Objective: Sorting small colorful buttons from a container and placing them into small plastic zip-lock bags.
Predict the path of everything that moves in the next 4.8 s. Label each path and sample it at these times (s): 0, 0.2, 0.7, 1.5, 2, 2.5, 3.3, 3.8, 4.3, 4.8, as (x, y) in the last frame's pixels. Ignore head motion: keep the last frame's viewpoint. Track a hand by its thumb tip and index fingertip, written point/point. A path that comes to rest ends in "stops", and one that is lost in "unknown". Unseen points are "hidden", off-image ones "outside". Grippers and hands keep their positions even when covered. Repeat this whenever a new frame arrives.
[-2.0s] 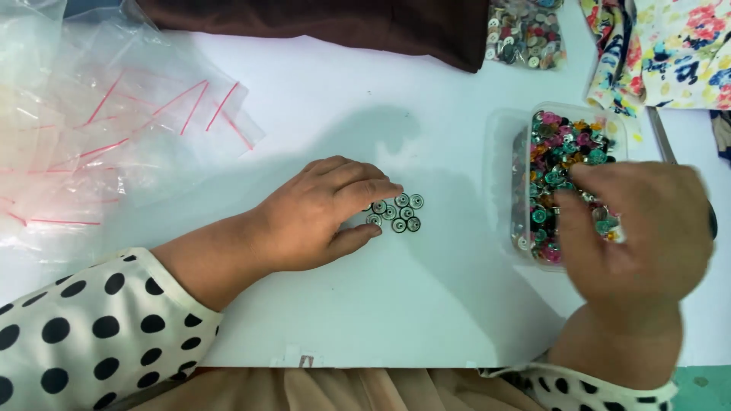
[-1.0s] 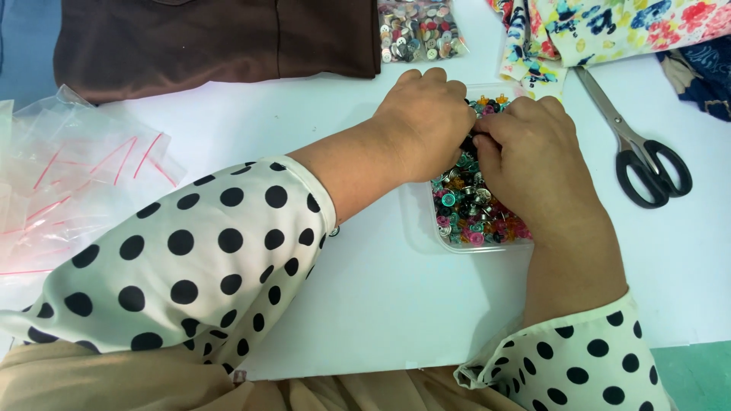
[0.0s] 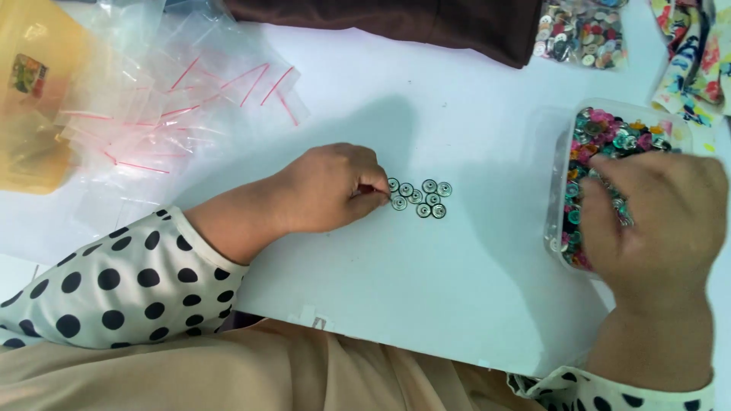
small clear zip-lock bag with red strip: (267, 83) (267, 83) (267, 83) (267, 83) (276, 99) (258, 94) (307, 145) (304, 159) (309, 176) (293, 164)
left hand: (382, 196)/(382, 202) (375, 198)/(371, 207) (370, 189)/(370, 191) (381, 193)/(377, 176) (274, 117)/(290, 97) (236, 84)/(249, 90) (317, 195)/(339, 95) (323, 208)/(347, 148) (320, 220)/(344, 168) (308, 213)/(328, 162)
right hand: (590, 172)/(596, 159) (421, 233)/(414, 212) (411, 216)/(415, 170) (397, 223)/(412, 172) (343, 128)/(344, 75) (357, 123)/(358, 108) (348, 143)/(329, 154) (345, 145)/(339, 142) (331, 155)/(341, 172) (328, 150)/(319, 162)

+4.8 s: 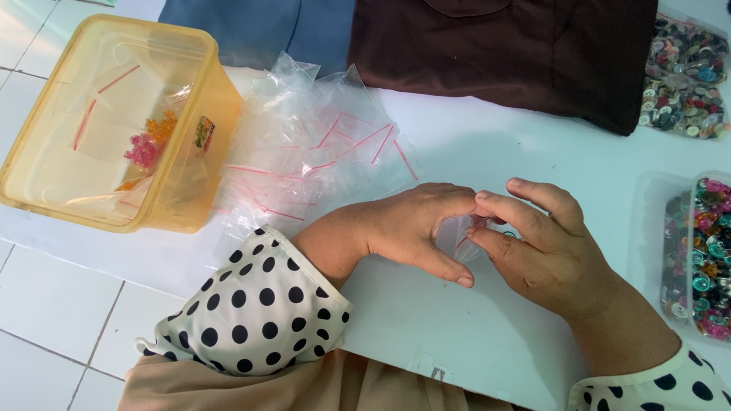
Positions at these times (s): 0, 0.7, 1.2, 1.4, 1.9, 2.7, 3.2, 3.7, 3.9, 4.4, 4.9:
small clear zip-lock bag with red strip: (457, 236) (461, 235) (463, 241) (466, 237) (461, 251) (474, 234) (474, 237) (488, 249) (478, 230) stops
dark-rimmed silver button: (506, 243) (506, 243) (506, 243) (506, 243) (506, 243) (506, 243) (511, 244) (476, 245) (458, 229) (453, 222) hidden
left hand: (468, 283)/(484, 234) (475, 276)/(499, 219) (487, 283)/(493, 234) (476, 278)/(510, 221) (464, 284)/(487, 256) (478, 273)/(506, 214) (478, 276)/(505, 218) (490, 288)/(518, 229) (489, 270)/(512, 210) (483, 269)/(511, 211) (490, 272)/(513, 209)
right hand: (486, 223)/(475, 234) (495, 238)/(491, 242) (488, 236)/(480, 228) (490, 230)/(478, 227) (469, 240)/(478, 245) (521, 254)/(506, 242) (515, 245)/(510, 249) (528, 253)/(530, 245) (534, 249)/(536, 233) (535, 240)/(516, 239) (540, 242)/(540, 241)

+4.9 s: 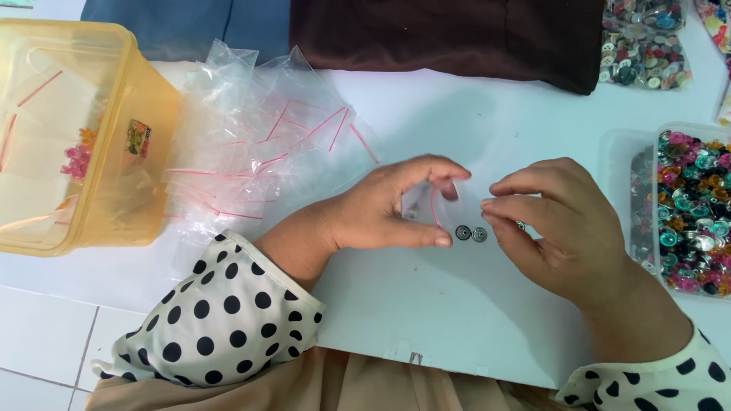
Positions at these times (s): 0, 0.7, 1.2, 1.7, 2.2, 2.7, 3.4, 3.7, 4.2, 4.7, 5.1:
small clear zip-lock bag with red strip: (429, 203) (426, 201) (416, 173) (427, 201) (434, 209) (432, 209) (444, 226) (418, 182) (432, 204) (433, 203) (430, 194)
dark-rimmed silver button: (463, 232) (490, 188) hidden hidden hidden hidden hidden hidden hidden hidden hidden
dark-rimmed silver button: hidden hidden hidden hidden hidden hidden (523, 215) (523, 215) (520, 194) hidden hidden
left hand: (446, 244)/(464, 178) (440, 243)/(459, 173) (435, 210)/(440, 141) (442, 242)/(459, 172) (447, 253)/(467, 182) (446, 251)/(465, 182) (451, 269)/(476, 201) (440, 217)/(444, 148) (448, 247)/(462, 178) (451, 244)/(463, 175) (450, 232)/(458, 163)
right hand: (492, 208)/(490, 207) (493, 195)/(493, 196) (487, 225)/(483, 222) (494, 219)/(484, 228) (503, 204)/(498, 192) (508, 220)/(502, 220) (495, 224)/(484, 218) (539, 221)/(529, 204) (531, 195)/(523, 198) (517, 206)/(513, 200) (516, 233)/(510, 236)

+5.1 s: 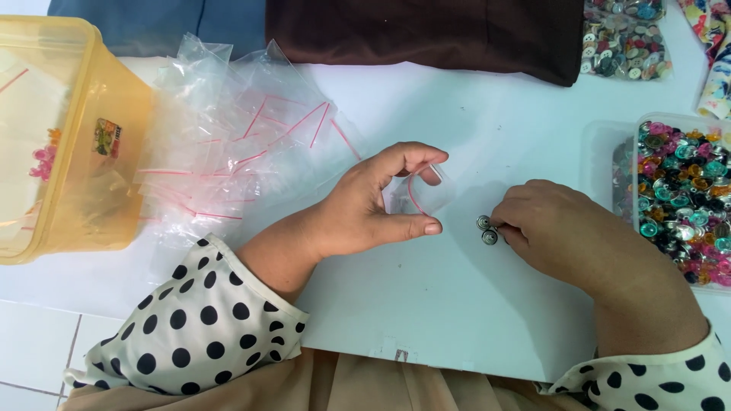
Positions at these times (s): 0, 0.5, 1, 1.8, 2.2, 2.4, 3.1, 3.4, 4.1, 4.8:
small clear zip-lock bag with red strip: (415, 192) (438, 227) (418, 209) (407, 189) (418, 205) (420, 204) (409, 190) (390, 159) (459, 136) (447, 63)
dark-rimmed silver button: (497, 225) (470, 228) hidden hidden hidden hidden hidden hidden hidden hidden
dark-rimmed silver button: (484, 223) (484, 223) (484, 223) (484, 223) (475, 222) (476, 224) (408, 187) hidden hidden hidden
dark-rimmed silver button: (489, 236) (489, 236) (489, 236) (489, 236) (489, 236) (489, 236) (489, 236) (480, 239) outside hidden
left hand: (436, 230)/(443, 159) (449, 270)/(468, 199) (437, 252)/(452, 179) (438, 223)/(441, 154) (439, 245)/(450, 172) (438, 246)/(450, 173) (433, 227)/(436, 156) (414, 190)/(406, 122) (510, 219)/(539, 34) (498, 140)/outside
right hand: (504, 228)/(498, 231) (493, 233)/(484, 226) (513, 238)/(507, 245) (497, 212)/(492, 195) (480, 225)/(476, 228) (484, 224)/(476, 229) (482, 245)/(481, 223) (487, 241)/(487, 252) unknown

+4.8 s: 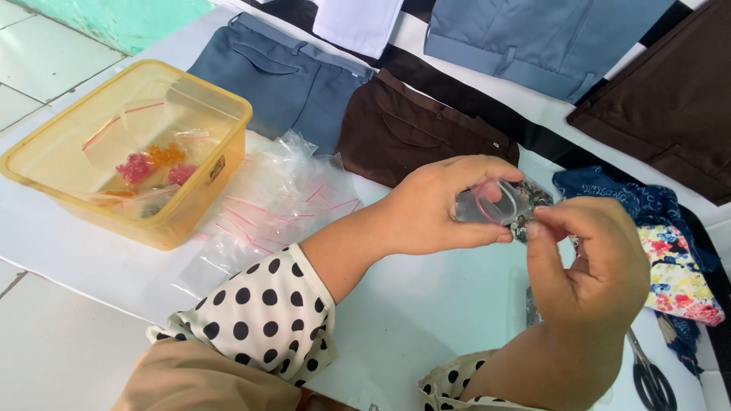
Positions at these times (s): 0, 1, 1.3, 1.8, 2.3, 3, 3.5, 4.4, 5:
small clear zip-lock bag with red strip: (491, 204) (534, 174) (536, 166) (533, 170) (531, 170) (533, 173) (527, 189) (509, 198) (502, 200)
left hand: (506, 238)/(518, 177) (495, 213)/(499, 189) (498, 203)/(498, 181) (499, 214)/(504, 182) (498, 212)/(503, 181) (496, 201)/(498, 183) (491, 185)/(491, 189) (491, 190)/(494, 185) (488, 181)/(488, 184)
right hand: (541, 222)/(540, 214) (529, 200)/(517, 191) (501, 220)/(534, 173) (504, 217)/(523, 176) (497, 214)/(525, 180) (509, 208)/(533, 177) (517, 204)/(535, 189) (515, 203)/(527, 197) (533, 191)/(539, 191)

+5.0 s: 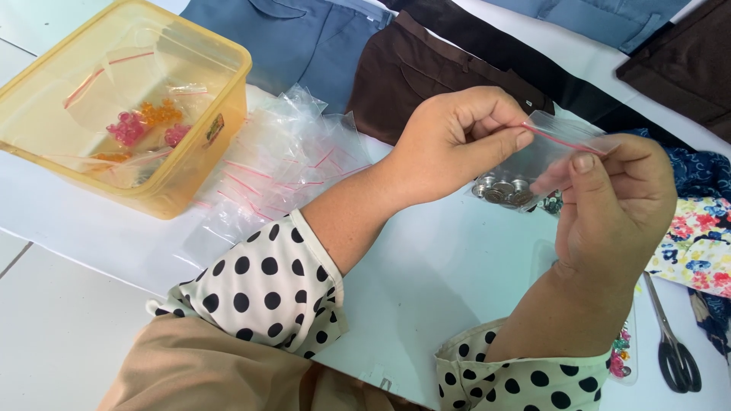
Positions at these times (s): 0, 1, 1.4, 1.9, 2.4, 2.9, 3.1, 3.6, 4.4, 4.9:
small clear zip-lock bag with red strip: (539, 160) (537, 160) (443, 230) (162, 88) (123, 148) (123, 148) (123, 148) hidden hidden hidden
left hand: (526, 136)/(526, 140) (524, 129)/(525, 136) (374, 244)/(373, 251) (10, 75)/(42, 72) (206, 273)/(217, 252) (329, 323)/(341, 301) (392, 327)/(408, 310) (577, 262)/(586, 248) (566, 264)/(573, 249) (562, 259)/(569, 254)
right hand: (580, 149)/(586, 148) (597, 165)/(582, 168) (486, 212)/(475, 227) (180, 100)/(177, 88) (290, 244)/(287, 233) (390, 280)/(389, 280) (445, 289)/(439, 283) (638, 282)/(630, 266) (623, 285)/(607, 262) (620, 283)/(610, 258)

